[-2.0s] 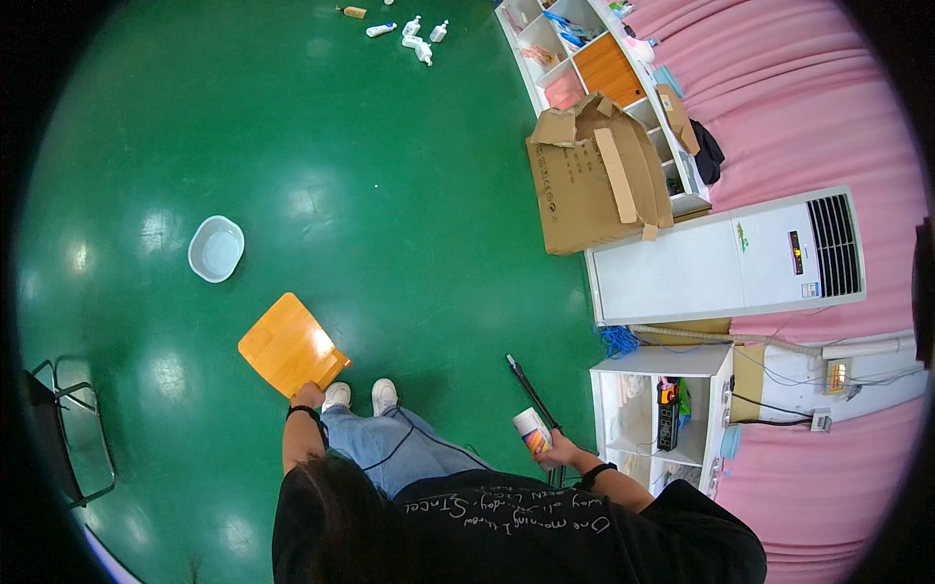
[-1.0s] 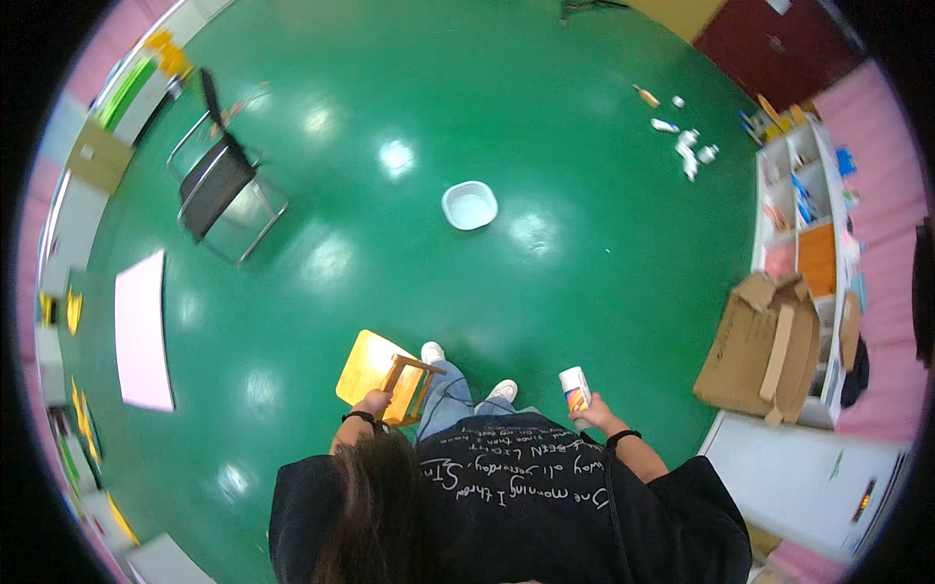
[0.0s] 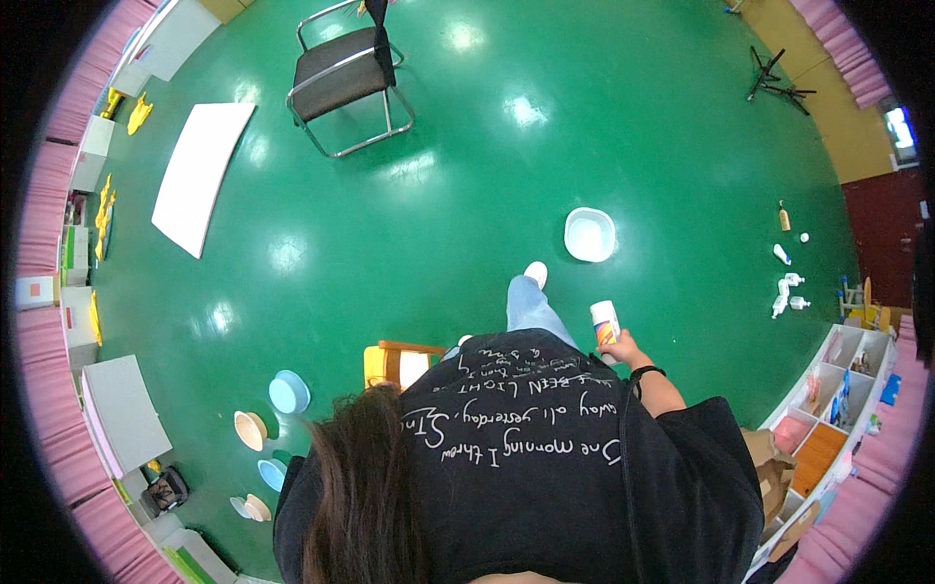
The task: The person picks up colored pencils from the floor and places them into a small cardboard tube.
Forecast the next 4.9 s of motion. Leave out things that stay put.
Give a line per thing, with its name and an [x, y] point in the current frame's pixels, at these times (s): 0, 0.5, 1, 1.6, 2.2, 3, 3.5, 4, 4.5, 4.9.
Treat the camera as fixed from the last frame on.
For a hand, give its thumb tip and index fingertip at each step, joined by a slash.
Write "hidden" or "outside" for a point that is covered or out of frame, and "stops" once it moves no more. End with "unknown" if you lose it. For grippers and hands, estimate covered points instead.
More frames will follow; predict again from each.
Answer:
small wooden chair: [397, 366] [428, 246] [439, 158] [454, 95] [468, 51] [433, 29] [417, 4] [433, 7] [448, 16] [451, 17]
white cardboard pencil tube: [606, 327] [632, 233] [641, 164] [647, 91] [625, 30] outside outside outside outside outside
left hand: [402, 377]/[405, 380] [426, 253]/[429, 259] [442, 156]/[438, 160] [469, 72]/[467, 81] [475, 33]/[473, 40] [429, 10]/[426, 17] outside outside/[438, 2] [455, 10]/[457, 13] [465, 9]/[466, 13]
right hand: [594, 348]/[615, 332] [621, 250]/[638, 244] [633, 176]/[650, 179] [641, 97]/[652, 104] [617, 31]/[627, 35] outside outside outside outside outside

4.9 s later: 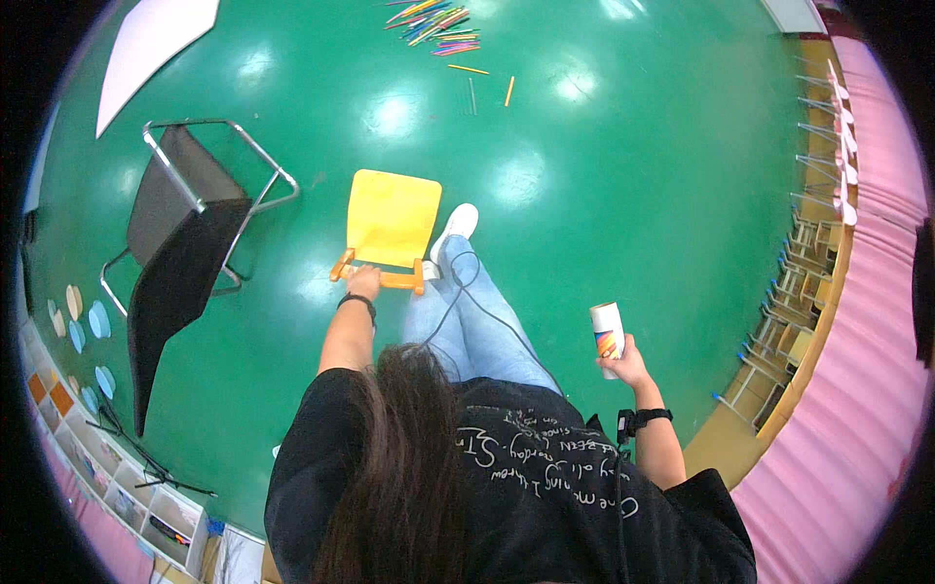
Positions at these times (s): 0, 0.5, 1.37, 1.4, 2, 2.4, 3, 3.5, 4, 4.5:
white cardboard pencil tube: [608, 336] [622, 278] [656, 120] [654, 118] [606, 38] [538, 7] outside [416, 15] [422, 24] [425, 31]
gray pencil: [472, 96] [472, 96] [472, 96] [472, 96] [472, 96] [472, 96] [472, 96] [472, 111] [483, 98] [517, 104]
left hand: [379, 277]/[379, 275] [364, 252]/[369, 245] [435, 78]/[438, 76] [431, 75]/[435, 73] outside outside outside [422, 19]/[409, 6] [427, 30]/[418, 15] [430, 39]/[424, 23]
right hand: [600, 362]/[619, 341] [614, 312]/[633, 282] [649, 139]/[664, 126] [647, 135]/[662, 123] [598, 53]/[621, 49] [525, 20]/[546, 12] [492, 64]/[495, 63] [470, 108]/[478, 109] [480, 104]/[484, 105] [509, 107]/[516, 112]

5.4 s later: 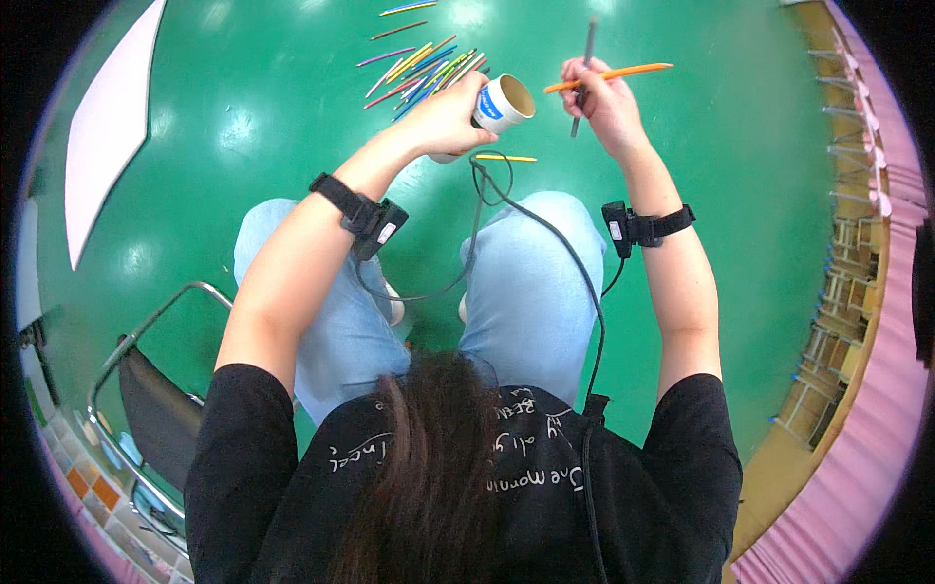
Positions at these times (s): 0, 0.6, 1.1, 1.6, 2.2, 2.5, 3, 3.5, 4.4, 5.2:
white cardboard pencil tube: [488, 114] [459, 88] [395, 79] [414, 81] [420, 112] [425, 115] [403, 105] [397, 59] [347, 89] [373, 96]
gray pencil: [584, 79] [517, 55] hidden hidden [515, 62] [493, 81] hidden hidden [369, 84] [393, 98]
orange pencil: [608, 76] [523, 54] [427, 55] [438, 69] [440, 107] [446, 114] hidden hidden [360, 56] [381, 57]
yellow pencil: [507, 158] [507, 158] [507, 158] [507, 158] [507, 158] [507, 158] [507, 158] [507, 158] [499, 171] [468, 143]
left hand: [491, 135]/[488, 88] [475, 113]/[466, 52] [413, 102]/[390, 44] [427, 107]/[414, 46] [422, 146]/[422, 78] [425, 146]/[423, 81] [413, 125]/[397, 75] [403, 83]/[378, 42] [353, 123]/[333, 64] [367, 134]/[360, 69]
right hand: [579, 63]/[567, 75] [496, 75]/[509, 64] outside unknown

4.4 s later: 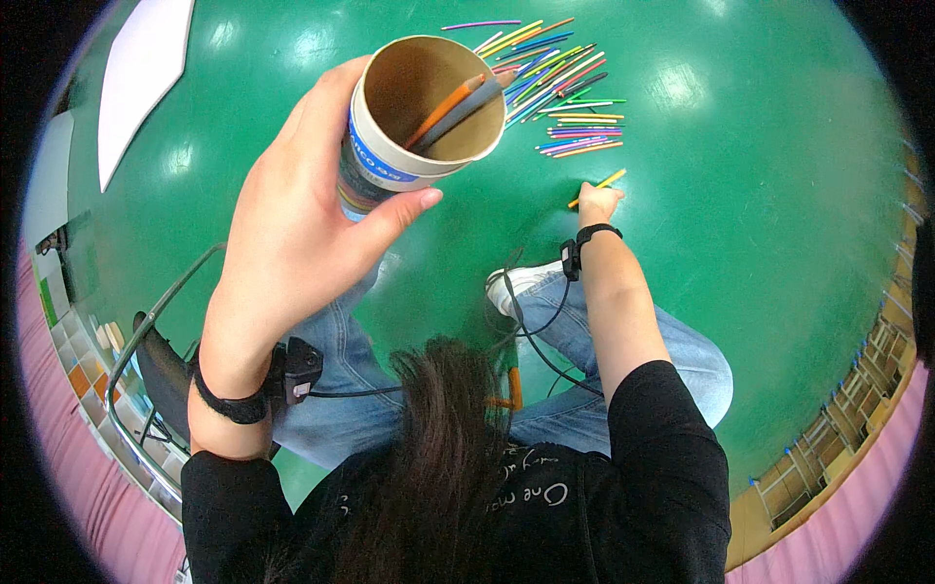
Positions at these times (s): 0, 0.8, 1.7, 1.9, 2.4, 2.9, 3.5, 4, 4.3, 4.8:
white cardboard pencil tube: [416, 124] [466, 153] [539, 129] [500, 147] [575, 263] [572, 226] [568, 211] [552, 191] [456, 93] [266, 66]
gray pencil: [462, 111] [504, 151] [600, 133] [572, 133] hidden hidden hidden hidden hidden outside
orange pencil: [446, 108] [483, 143] [586, 124] [565, 125] hidden hidden hidden hidden hidden hidden
yellow pencil: [598, 188] [572, 146] [658, 102] [756, 88] [860, 407] [710, 244] [611, 204] [594, 184] [497, 97] outside
bunch of pink, orange and dark pencils: [584, 149] [600, 155] [642, 177] [703, 161] [669, 561] [661, 426] [592, 418] [571, 393] [413, 118] [197, 27]
left hand: [420, 190]/[392, 67] [443, 220]/[447, 91] [486, 183]/[498, 80] [500, 187]/[503, 98] [570, 310]/[594, 215] [548, 266]/[565, 173] [543, 253]/[560, 156] [534, 241]/[531, 140] [485, 141]/[447, 31] [319, 113]/[250, 27]
right hand: [590, 186]/[604, 192] [585, 156]/[584, 150] [619, 102]/[618, 106] [751, 61]/[721, 71] [857, 276]/[778, 320] [676, 197]/[636, 156] [679, 192]/[678, 158] [679, 176]/[673, 160] [641, 104]/[633, 104] [566, 153]/[567, 141]

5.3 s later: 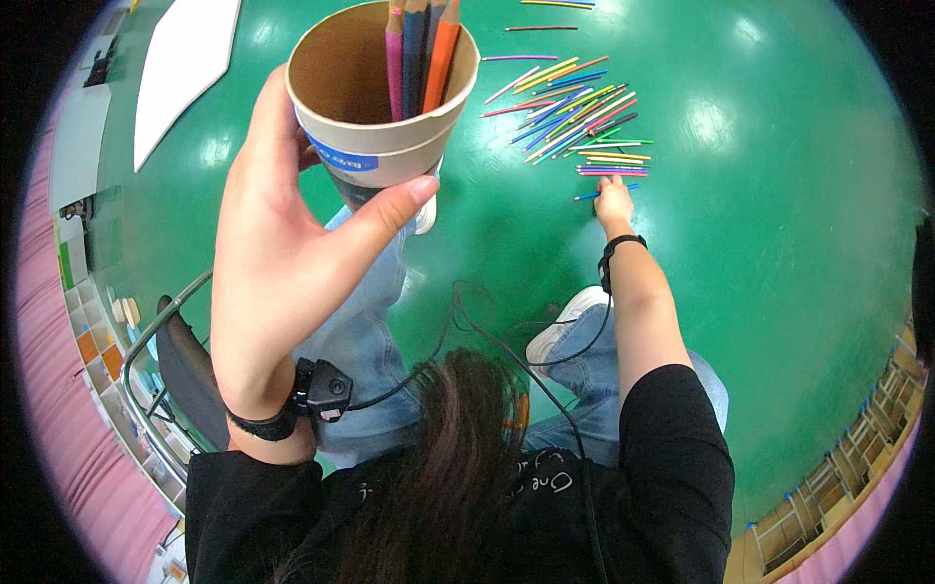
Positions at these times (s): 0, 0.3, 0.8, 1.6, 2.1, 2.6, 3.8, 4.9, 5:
white cardboard pencil tube: [380, 109] [400, 109] [413, 115] [423, 126] [381, 134] [393, 142] [369, 160] [576, 238] [571, 234]
gray pencil: [413, 58] [438, 62] [452, 76] [460, 83] [419, 101] [438, 107] [406, 135] hidden hidden
yellow pencil: [396, 18] [427, 12] [442, 26] [441, 68] [402, 89] [417, 98] [390, 120] hidden hidden
bunch of pink, orange and dark pencils: [428, 61] [452, 66] [464, 81] [470, 86] [424, 103] [444, 109] [410, 137] hidden hidden
bunch of red, purple and blue pencils: [614, 171] [613, 173] [608, 180] [610, 207] [571, 228] [564, 227] [549, 240] [707, 314] [677, 318]
blue pencil: [605, 193] [610, 183] [606, 184] [566, 232] [559, 231] [560, 228] [531, 234] [705, 185] [681, 183]
left hand: [432, 184]/[365, 56] [449, 186]/[386, 59] [455, 198]/[397, 65] [440, 191]/[405, 95] [396, 191]/[363, 106] [413, 201]/[385, 105] [400, 207]/[378, 115] [568, 278]/[564, 197] [560, 277]/[561, 190]
right hand: [601, 198]/[599, 190] [612, 183]/[609, 169] [605, 186]/[604, 173] [595, 206]/[604, 201] [559, 233]/[565, 224] [557, 225]/[559, 221] [563, 217]/[562, 229] [738, 152]/[712, 123] [702, 156]/[670, 124]

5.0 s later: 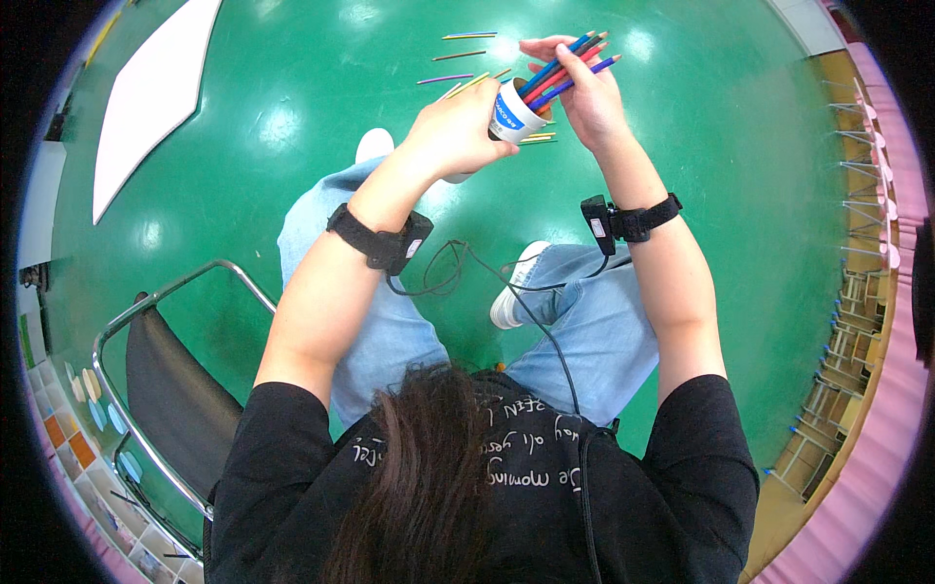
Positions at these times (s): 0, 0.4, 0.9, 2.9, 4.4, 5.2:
small wooden chair: [500, 366] [500, 366] [500, 366] [510, 313] [509, 291] [509, 291]
white cardboard pencil tube: [508, 118] [509, 103] [462, 82] [439, 17] outside hidden
bunch of red, purple and blue pencils: [565, 77] [530, 91] [484, 58] [451, 7] outside hidden
left hand: [509, 147]/[497, 96] [502, 136]/[488, 86] [470, 106]/[437, 69] [438, 37]/[418, 9] outside outside
right hand: [561, 47]/[543, 40] [525, 70]/[514, 56] [524, 81]/[514, 82] [470, 300]/[477, 310] [512, 36]/[508, 42] [555, 74]/[554, 78]

